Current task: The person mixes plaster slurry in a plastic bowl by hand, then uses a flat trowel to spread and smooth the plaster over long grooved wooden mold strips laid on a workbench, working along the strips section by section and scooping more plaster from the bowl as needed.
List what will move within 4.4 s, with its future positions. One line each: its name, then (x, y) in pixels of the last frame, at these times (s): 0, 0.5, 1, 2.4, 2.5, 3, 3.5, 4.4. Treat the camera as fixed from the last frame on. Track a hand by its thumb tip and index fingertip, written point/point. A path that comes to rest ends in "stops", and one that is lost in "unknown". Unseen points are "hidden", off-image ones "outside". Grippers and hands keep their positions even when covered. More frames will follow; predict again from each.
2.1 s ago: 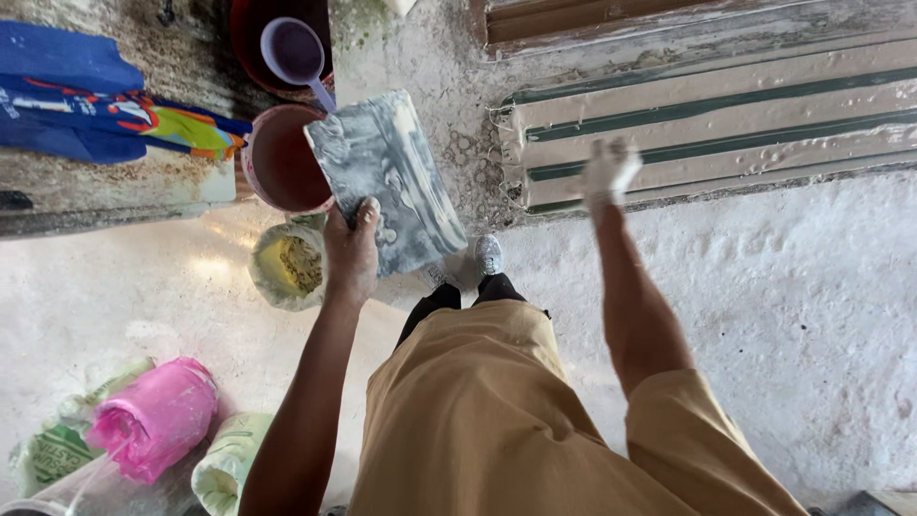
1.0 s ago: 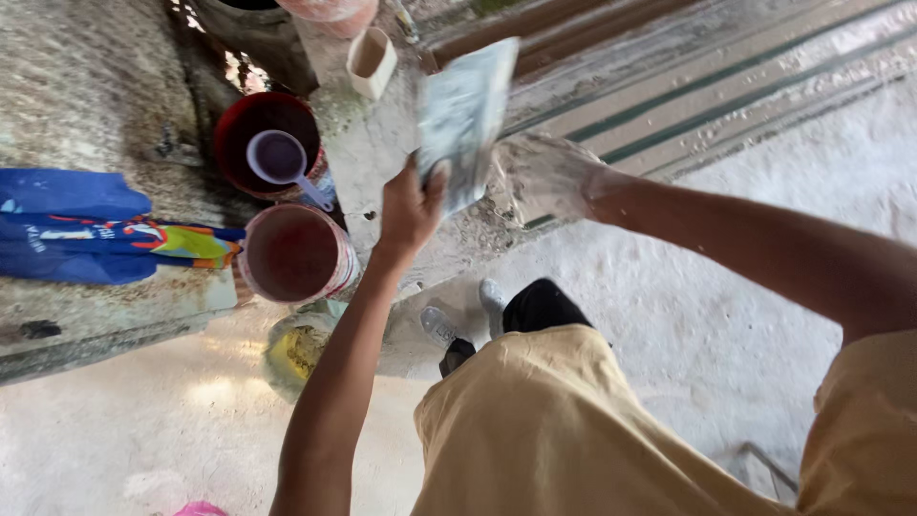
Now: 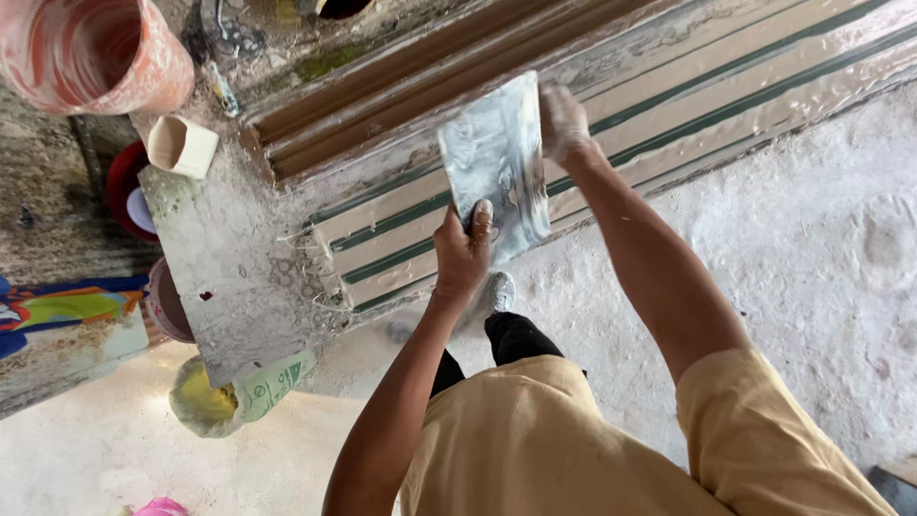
dark rectangular flat trowel plate: (496, 169) (455, 104) (350, 219) (315, 296) (304, 300) (288, 278) (281, 305) (241, 301)
plaster-crusted scraper plate: hidden hidden hidden hidden hidden outside outside (260, 331)
left hand: (484, 208)/(478, 200) (445, 137)/(441, 141) (338, 246)/(333, 240) (313, 325)/(314, 318) (302, 328)/(303, 322) (283, 309)/(280, 302) (275, 331)/(273, 323) (236, 313)/(252, 301)
right hand: (525, 70)/(536, 51) (556, 165)/(543, 168) (641, 124)/(654, 117) (373, 178)/(373, 173) (386, 142)/(389, 145) outside outside (275, 324)/(268, 315)

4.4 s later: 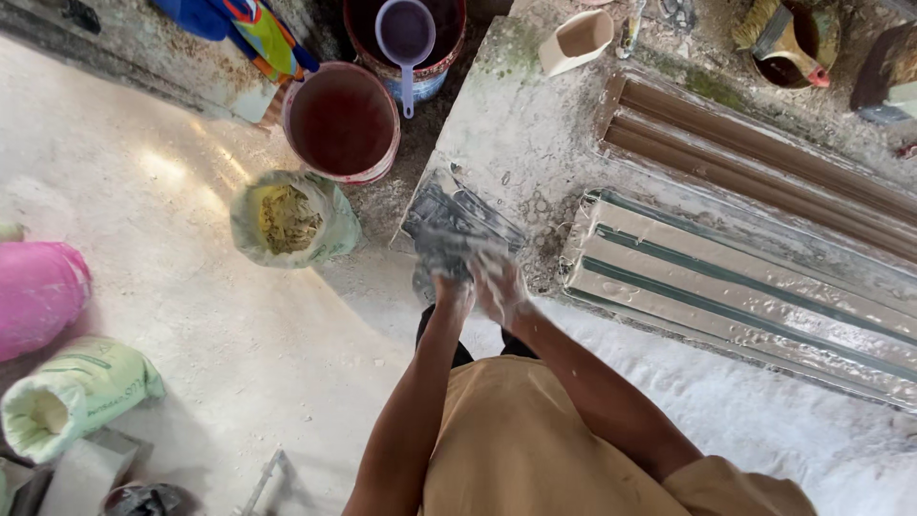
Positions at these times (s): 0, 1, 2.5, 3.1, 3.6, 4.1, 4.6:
dark rectangular flat trowel plate: (461, 218) (456, 224) (306, 316) (304, 273) (300, 305) (311, 296) (405, 240)
plaster-crusted scraper plate: (450, 252) (455, 262) (446, 71) (459, 151) (471, 179) (439, 100) (500, 162)
left hand: (453, 225)/(466, 224) (448, 239)/(455, 231) (304, 341)/(306, 332) (301, 303)/(301, 292) (299, 332)/(301, 322) (304, 325)/(314, 319) (393, 249)/(394, 244)
right hand: (470, 259)/(467, 245) (462, 261)/(462, 253) (451, 136)/(466, 104) (470, 186)/(461, 149) (481, 168)/(489, 157) (455, 146)/(441, 115) (502, 220)/(496, 180)

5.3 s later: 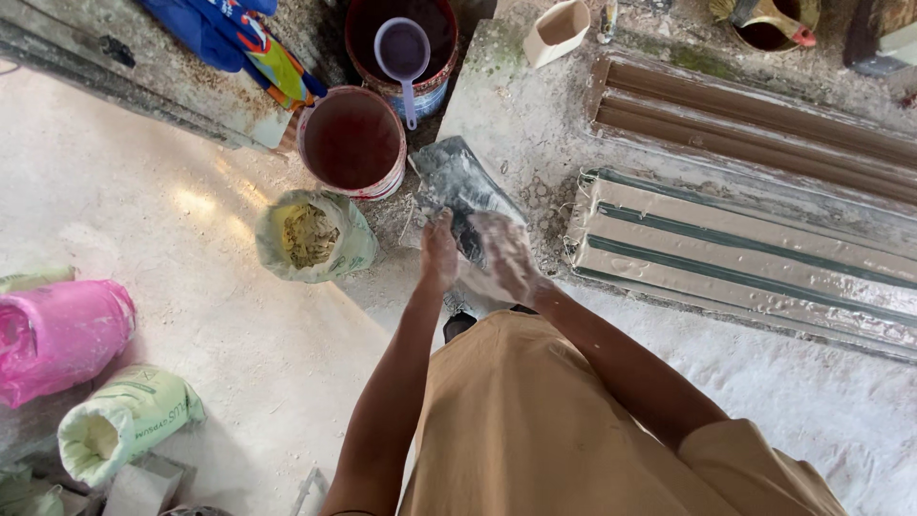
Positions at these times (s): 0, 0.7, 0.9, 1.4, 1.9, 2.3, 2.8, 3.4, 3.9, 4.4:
dark rectangular flat trowel plate: (444, 169) (435, 191) (452, 204) (499, 172) (515, 228) (503, 240) (620, 213) (633, 199) (609, 204) (613, 202)
plaster-crusted scraper plate: (476, 201) (484, 204) (565, 182) (807, 101) (858, 40) (861, 23) stops
left hand: (449, 199)/(448, 205) (409, 209)/(418, 202) (448, 209)/(445, 204) (483, 208)/(479, 198) (520, 264)/(509, 252) (514, 284)/(498, 268) (625, 262)/(609, 234) (601, 165)/(595, 147) (562, 166)/(559, 149) (559, 169)/(555, 156)
right hand: (480, 232)/(483, 192) (527, 215)/(524, 203) (591, 207)/(592, 199) (794, 129)/(806, 121) (872, 54)/(880, 50) (816, 116)/(799, 106) (662, 201)/(690, 175) (658, 173)/(624, 176) (651, 174)/(616, 183) (650, 171)/(617, 181)

